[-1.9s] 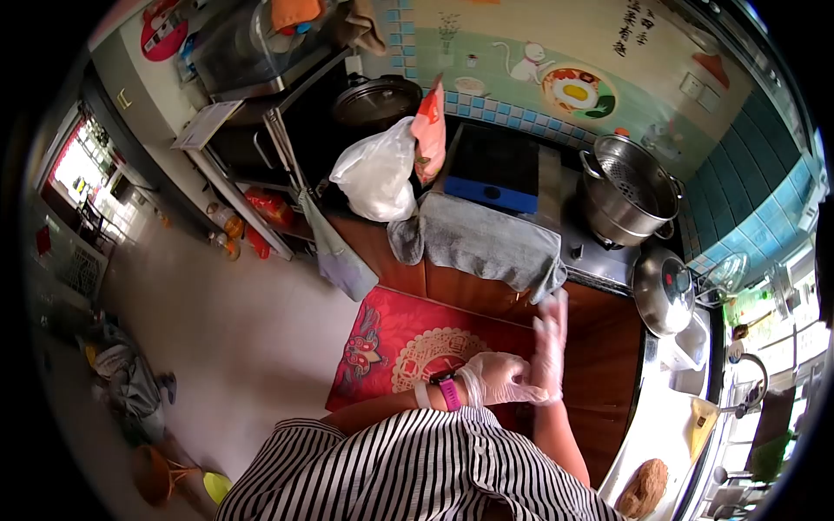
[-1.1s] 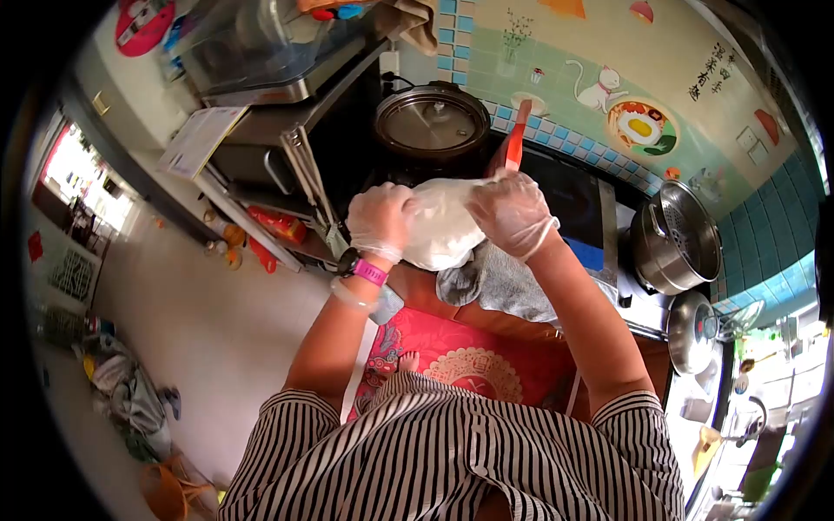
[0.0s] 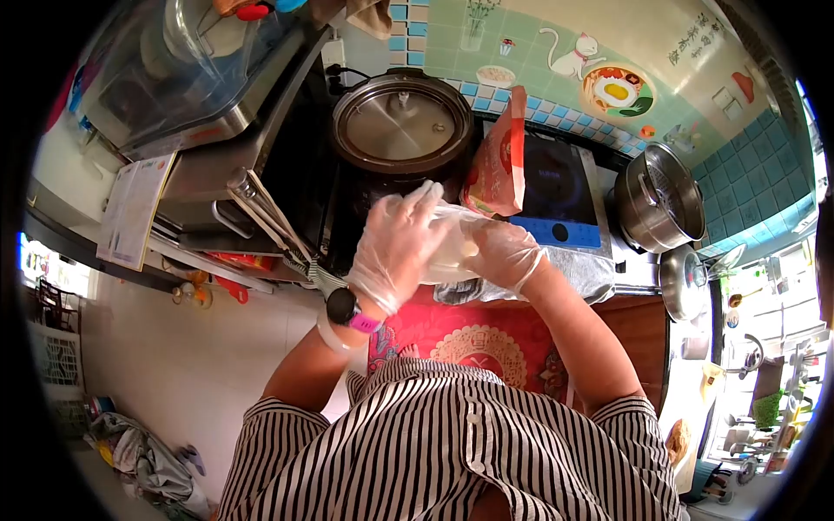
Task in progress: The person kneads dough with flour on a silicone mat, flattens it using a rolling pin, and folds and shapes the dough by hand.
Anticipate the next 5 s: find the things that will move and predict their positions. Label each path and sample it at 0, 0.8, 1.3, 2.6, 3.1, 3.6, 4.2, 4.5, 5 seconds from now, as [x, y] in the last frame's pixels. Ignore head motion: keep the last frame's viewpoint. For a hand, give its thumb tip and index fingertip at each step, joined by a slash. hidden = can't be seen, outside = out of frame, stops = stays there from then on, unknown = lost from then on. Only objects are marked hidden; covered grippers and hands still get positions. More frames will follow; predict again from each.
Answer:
white plastic flour bag: [453, 244] [437, 237] [430, 247] [522, 286] [683, 394] hidden hidden hidden hidden
left hand: [433, 242]/[453, 221] [426, 271]/[421, 270] [416, 271]/[417, 267] [478, 234]/[479, 205] [685, 374]/[695, 374] [691, 429]/[698, 427] [684, 426]/[692, 419] [689, 418]/[688, 412] [688, 450]/[692, 446]
right hand: [461, 254]/[463, 235] [410, 254]/[400, 228] [410, 257]/[399, 238] [683, 296]/[675, 306] [699, 446]/[698, 445] [688, 462]/[689, 458] [689, 452]/[689, 449] [697, 420]/[697, 415] [676, 465]/[678, 464]

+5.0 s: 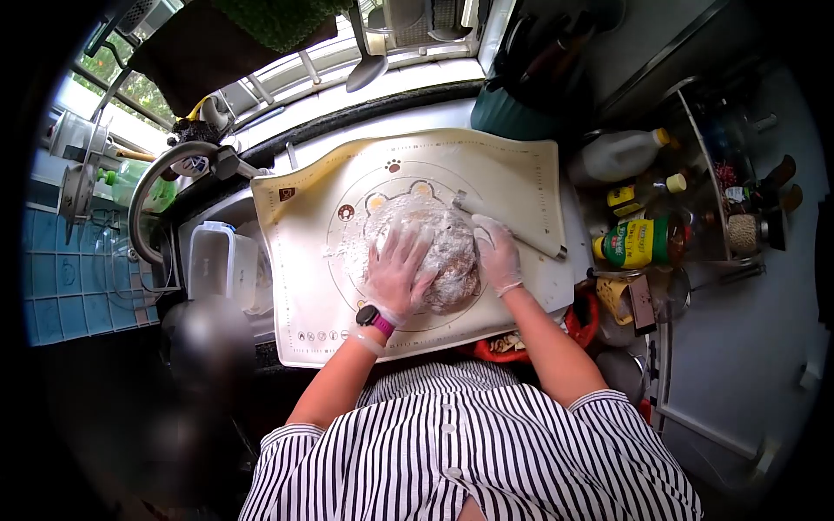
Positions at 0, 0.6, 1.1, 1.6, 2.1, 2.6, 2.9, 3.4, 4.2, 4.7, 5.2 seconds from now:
brown dough: [437, 260] [435, 253] [430, 266] [399, 287] [413, 286] [406, 256] [414, 256] [413, 240] [411, 227] [404, 245] [418, 269]
left hand: [433, 262]/[428, 230] [384, 280]/[375, 255] [407, 228]/[389, 218] [367, 266]/[370, 261] [381, 240]/[384, 226] [401, 281]/[373, 254] [399, 284]/[377, 257] [393, 210]/[376, 219] [388, 178]/[389, 180] [388, 222]/[382, 199] [403, 281]/[396, 283]
right hand: [479, 231]/[477, 217] [374, 278]/[369, 246] [448, 237]/[469, 217] [406, 306]/[414, 260] [413, 253]/[414, 230] [402, 293]/[422, 246] [400, 281]/[410, 260] [396, 202]/[412, 192] [392, 204]/[414, 187] [394, 235]/[409, 222] [407, 276]/[414, 272]

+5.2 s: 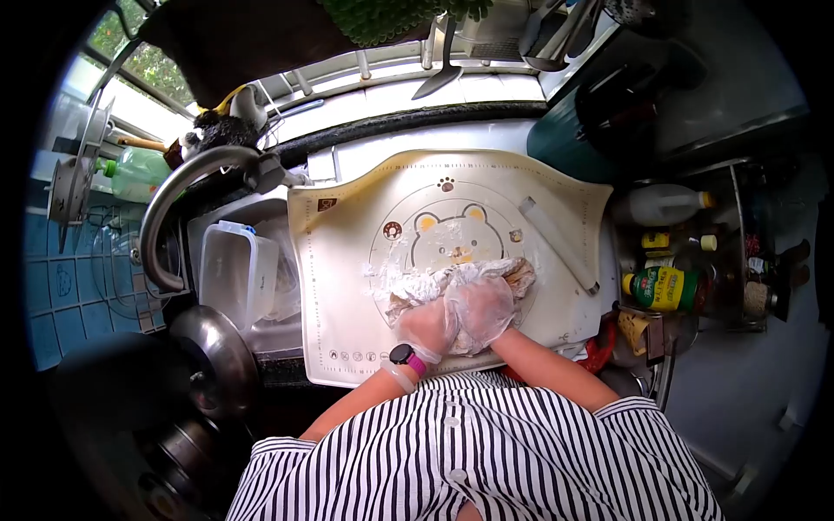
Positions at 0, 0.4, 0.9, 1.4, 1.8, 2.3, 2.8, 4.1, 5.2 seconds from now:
brown dough: [459, 292] [462, 272] [470, 279] [446, 287] [439, 281] [463, 295] [448, 287] [458, 329] [449, 304]
left hand: [454, 311]/[446, 312] [446, 258]/[440, 254] [475, 290]/[459, 255] [445, 303]/[420, 273] [413, 254]/[394, 234] [432, 283]/[433, 266] [427, 195]/[430, 202] [435, 299]/[433, 312] [441, 263]/[418, 234]
right hand: [455, 304]/[461, 299] [440, 236]/[450, 237] [518, 221]/[502, 223] [421, 259]/[436, 261] [429, 196]/[439, 202] [422, 282]/[432, 284] [420, 204]/[425, 213] [446, 297]/[451, 294] [435, 234]/[441, 239]

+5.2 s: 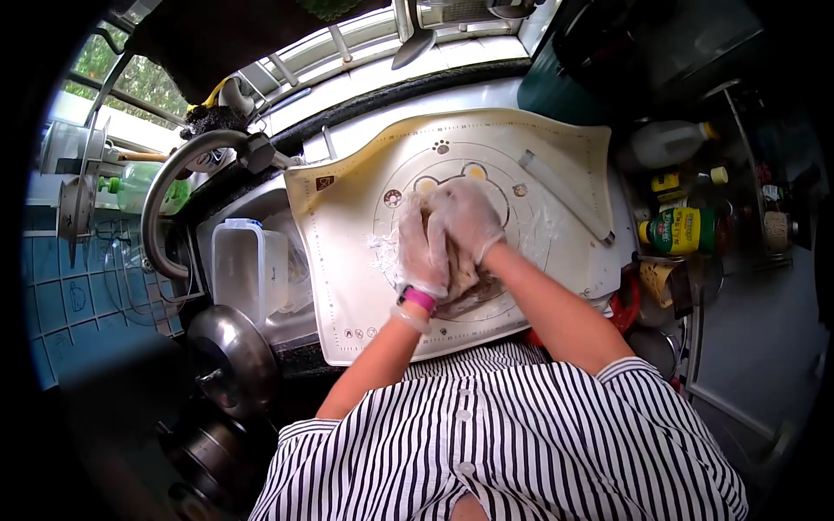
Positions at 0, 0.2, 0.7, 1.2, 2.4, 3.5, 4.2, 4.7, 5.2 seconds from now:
brown dough: [456, 263] [457, 271] [454, 237] [458, 281] [434, 270] [413, 260] [433, 284] [419, 274] [425, 276]
left hand: [442, 221]/[417, 196] [456, 276]/[430, 247] [427, 190]/[419, 186] [436, 268]/[428, 270] [425, 267]/[400, 256] [363, 244]/[368, 245] [400, 271]/[391, 271] [386, 246]/[381, 251] [404, 249]/[397, 252]
right hand: [432, 192]/[440, 199] [438, 284]/[447, 279] [428, 162]/[440, 175] [434, 269]/[449, 274] [447, 244]/[437, 230] [348, 190]/[347, 187] [400, 266]/[412, 271] [386, 229]/[396, 231] [390, 221]/[401, 227]

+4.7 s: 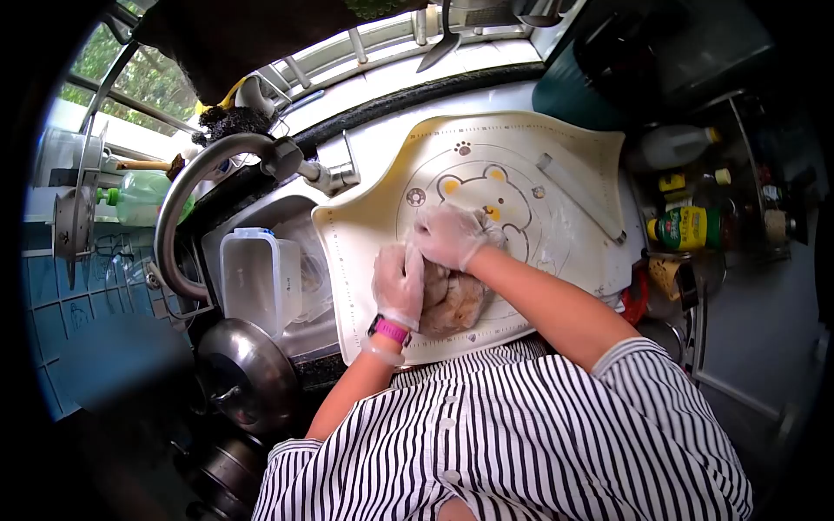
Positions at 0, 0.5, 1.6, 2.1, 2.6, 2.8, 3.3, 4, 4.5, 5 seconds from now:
brown dough: [450, 280] [452, 281] [500, 277] [482, 252] [476, 258] [475, 256] [480, 258] [471, 256] [477, 294] [478, 278]
left hand: [417, 253]/[411, 258] [431, 255]/[423, 258] [471, 287]/[455, 259] [445, 238]/[446, 220] [425, 255]/[432, 219] [423, 256]/[429, 220] [479, 324]/[462, 248] [453, 192]/[450, 195] [477, 266]/[481, 244] [466, 267]/[447, 234]
right hand: [414, 235]/[423, 237] [413, 227]/[424, 232] [505, 300]/[502, 279] [457, 250]/[453, 247] [476, 350]/[467, 340] [474, 343]/[473, 339] [492, 266]/[496, 259] [468, 209]/[481, 197] [493, 260]/[485, 249] [506, 239]/[523, 213]

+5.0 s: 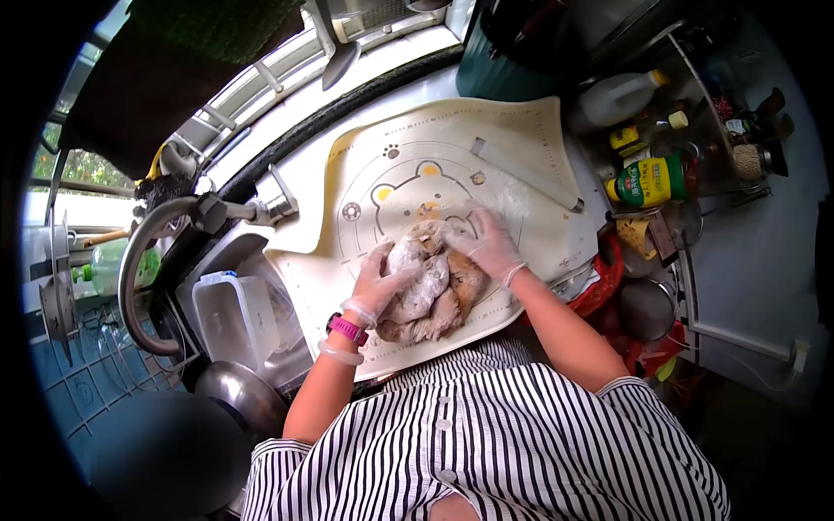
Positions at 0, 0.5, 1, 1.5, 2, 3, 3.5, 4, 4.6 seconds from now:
brown dough: [430, 280] [429, 256] [419, 233] [429, 247] [436, 241] [423, 226] [426, 243] [425, 243] [416, 247]
white rolling pin: [526, 175] [526, 175] [526, 175] [526, 175] [512, 171] [418, 196] [425, 230] [426, 233] [421, 265]
left hand: [415, 271]/[393, 241] [417, 245]/[404, 219] [408, 375]/[402, 331] [414, 341]/[404, 337] [436, 247]/[417, 211] [384, 150]/[362, 128] [400, 212]/[383, 182] [403, 228]/[381, 206] [389, 238]/[360, 207]
right hand: [448, 235]/[463, 204] [418, 233]/[412, 213] [424, 218]/[436, 168] [441, 240]/[440, 205] [524, 187]/[528, 163] [428, 140]/[422, 113] [443, 200]/[436, 170] [450, 221]/[453, 187] [433, 217]/[429, 181]

